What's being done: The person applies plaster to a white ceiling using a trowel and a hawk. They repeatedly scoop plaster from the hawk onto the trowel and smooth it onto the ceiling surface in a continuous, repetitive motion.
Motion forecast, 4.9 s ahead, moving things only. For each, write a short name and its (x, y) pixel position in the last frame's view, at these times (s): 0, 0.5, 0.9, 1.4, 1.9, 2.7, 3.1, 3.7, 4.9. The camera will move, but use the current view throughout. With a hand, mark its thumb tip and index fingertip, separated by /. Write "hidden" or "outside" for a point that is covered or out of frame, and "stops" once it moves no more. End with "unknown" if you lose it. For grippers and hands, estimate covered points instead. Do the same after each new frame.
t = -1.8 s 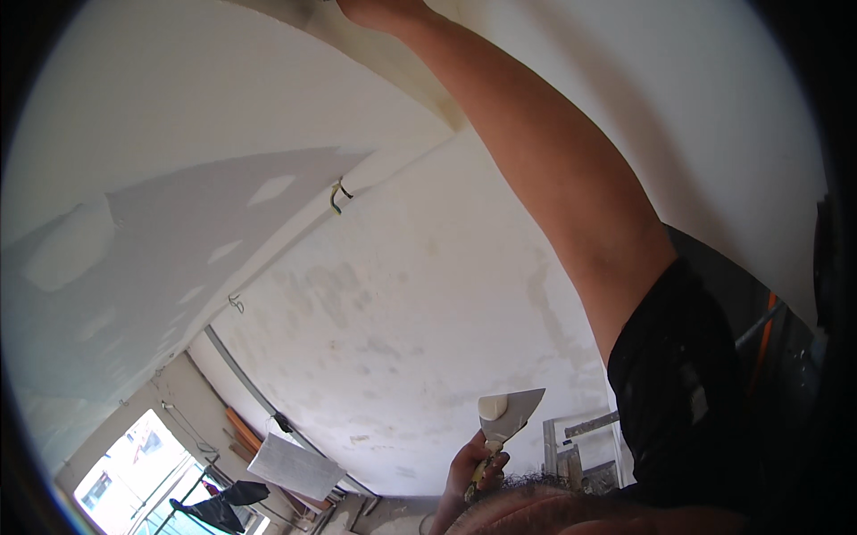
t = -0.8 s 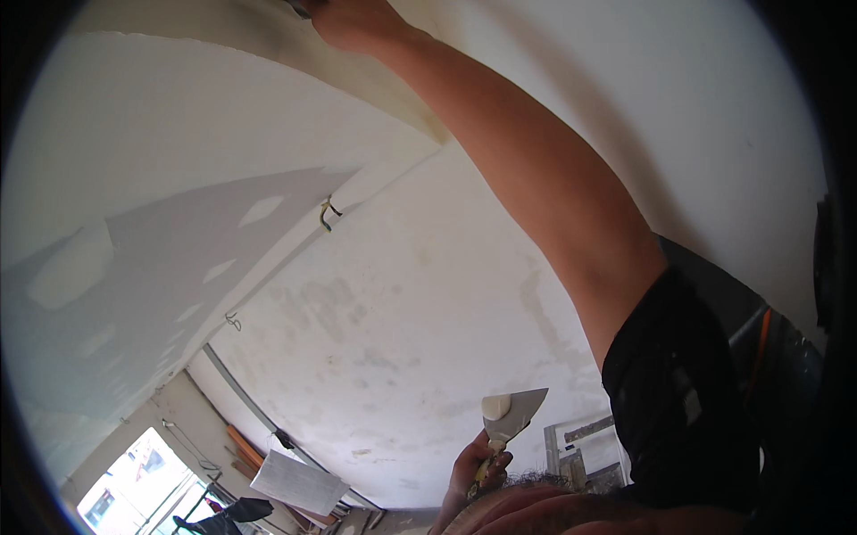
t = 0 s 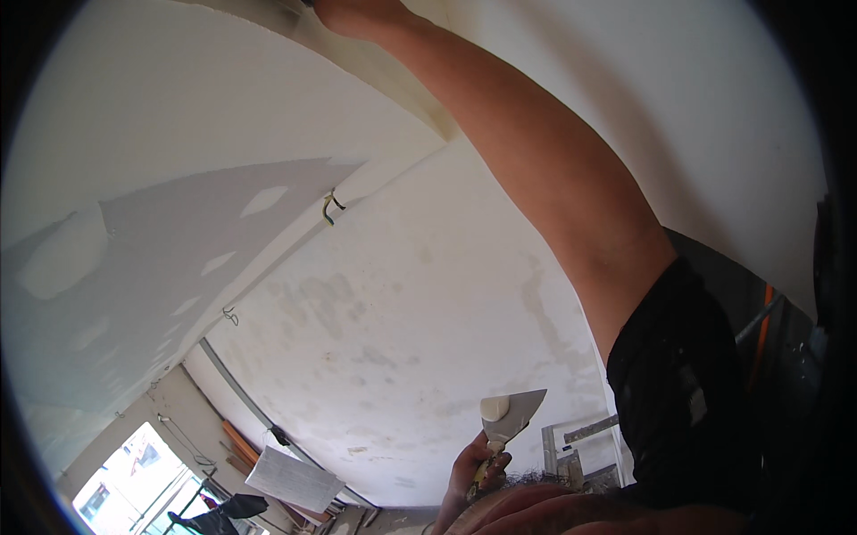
rectangular steel plastering blade: (307, 3) (273, 9) outside outside outside (203, 16) (527, 212) (547, 385) (598, 276)
right hand: outside (302, 7)/outside outside outside outside (264, 26)/(228, 12) (538, 238)/(519, 220) (559, 389)/(541, 381) (609, 305)/(606, 293)

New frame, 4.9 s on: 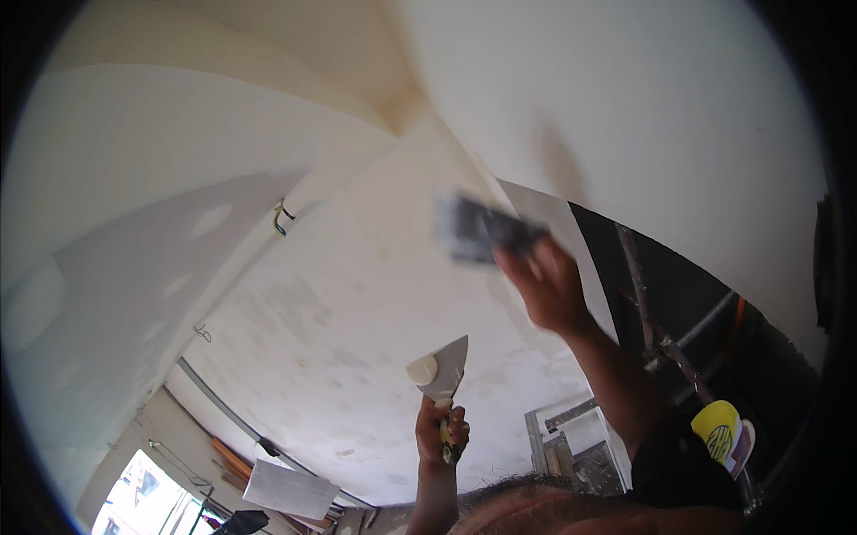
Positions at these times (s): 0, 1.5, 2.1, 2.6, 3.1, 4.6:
putty knife with yellow and black handle: (442, 384) (446, 361) (490, 377) (500, 407) (522, 393) (483, 361)
rectangular steel plastering blade: (487, 231) (491, 368) (517, 365) (547, 327) (552, 365) (517, 375)
left hand: (441, 410)/(442, 378) (459, 370)/(447, 356) (488, 382)/(483, 359) (500, 423)/(503, 404) (510, 410)/(520, 381) (509, 383)/(481, 362)
right hand: (500, 256)/(500, 247) (505, 354)/(494, 357) (525, 350)/(515, 353) (558, 326)/(551, 321) (559, 373)/(550, 359) (529, 361)/(517, 363)

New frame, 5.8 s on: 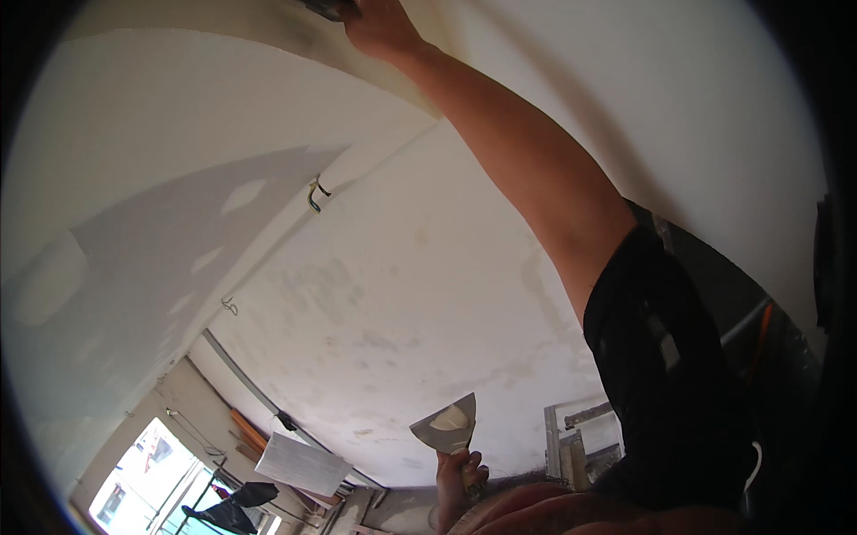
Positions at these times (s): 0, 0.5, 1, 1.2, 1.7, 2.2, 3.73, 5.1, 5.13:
rectangular steel plastering blade: (328, 8) (335, 18) (328, 27) (325, 31) (319, 40) (318, 20) (290, 39) (340, 31) (337, 33)
right hand: outside (350, 4)/outside (349, 11)/(342, 2) (351, 16)/(341, 8) (335, 42)/(319, 33) (325, 6)/(309, 1) (302, 30)/(285, 19) (343, 22)/(335, 12) (343, 23)/(334, 13)

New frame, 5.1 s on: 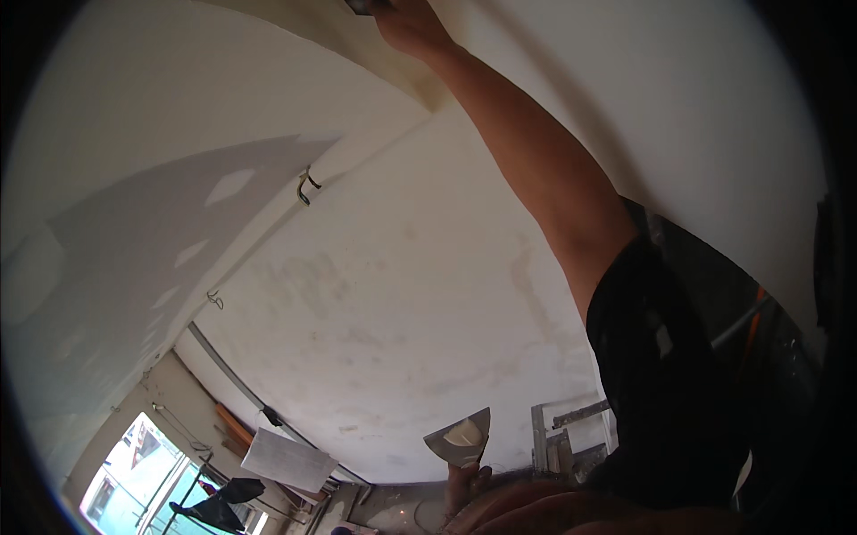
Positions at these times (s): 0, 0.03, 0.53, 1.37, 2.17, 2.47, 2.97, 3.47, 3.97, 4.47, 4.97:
putty knife with yellow and black handle: (462, 447) (461, 449) (460, 448) (459, 447) (460, 447) (461, 447) (462, 447) (461, 445) (458, 453) (456, 468) (442, 451)
rectangular steel plastering blade: (364, 5) (361, 7) (347, 26) (323, 61) hidden hidden (315, 28) (263, 44) (405, 155) (487, 423) (547, 376)
left hand: (476, 470)/(462, 443) (475, 470)/(462, 443) (475, 469)/(460, 447) (471, 470)/(459, 442) (475, 468)/(463, 446) (473, 467)/(462, 447) (474, 469)/(465, 448) (473, 468)/(463, 443) (451, 482)/(464, 448) (428, 494)/(464, 454) (420, 484)/(447, 442)
right hand: outside outside outside (364, 66)/(350, 56) outside (353, 1)/outside (330, 19)/(312, 5) (308, 57)/(283, 40) (429, 175)/(394, 147) (505, 423)/(486, 415) (563, 393)/(555, 379)

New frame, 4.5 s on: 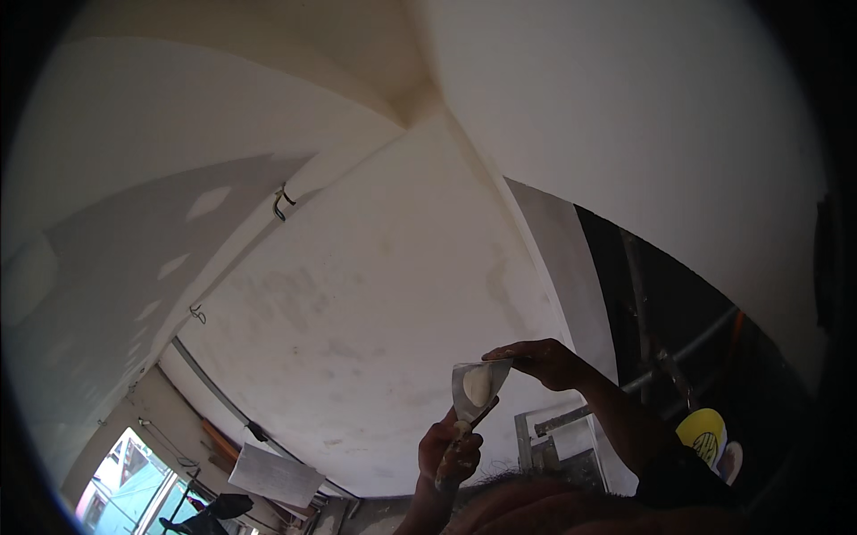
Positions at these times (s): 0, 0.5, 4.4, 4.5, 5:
putty knife with yellow and black handle: (471, 407) (455, 396) (463, 381) (468, 363) (504, 315)
rectangular steel plastering blade: (493, 362) (536, 332) (527, 94) (503, 89) (506, 77)
left hand: (449, 433)/(476, 394) (439, 429)/(458, 389) (456, 396)/(471, 379) (461, 380)/(477, 363) (493, 326)/(515, 314)
right hand: (508, 361)/(491, 356) (551, 345)/(543, 336) (528, 58)/(527, 62) (518, 67)/(517, 71) (516, 97)/(516, 82)

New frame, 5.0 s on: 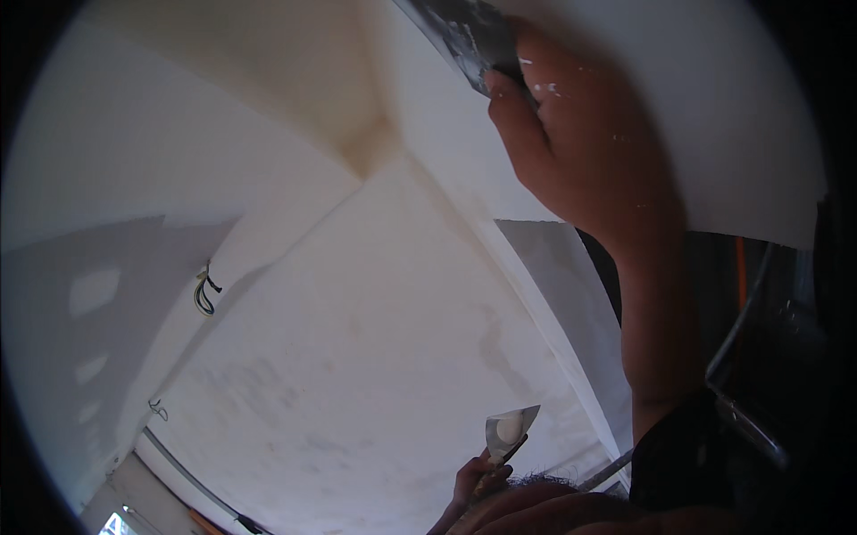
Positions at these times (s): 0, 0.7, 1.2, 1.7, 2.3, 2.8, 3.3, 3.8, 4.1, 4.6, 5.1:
putty knife with yellow and black handle: (503, 444) (501, 438) (495, 440) (491, 438) (492, 442) (487, 439) (473, 441) stops
rectangular steel plastering blade: (462, 36) (522, 92) (504, 80) (538, 70) (567, 78) outside outside outside outside outside outside
left hand: (489, 465)/(518, 437) (488, 459)/(515, 432) (485, 461)/(507, 435) (486, 462)/(505, 432) (492, 457)/(502, 427) (489, 458)/(495, 425) (478, 460)/(478, 426) (480, 461)/(476, 426) (484, 463)/(478, 428) (476, 462)/(472, 430) (474, 461)/(471, 429)
right hand: (496, 82)/(489, 48) (538, 96)/(540, 83) (538, 118)/(542, 107) (571, 111)/(564, 87) (600, 117)/(594, 103) outside outside outside outside outside outside

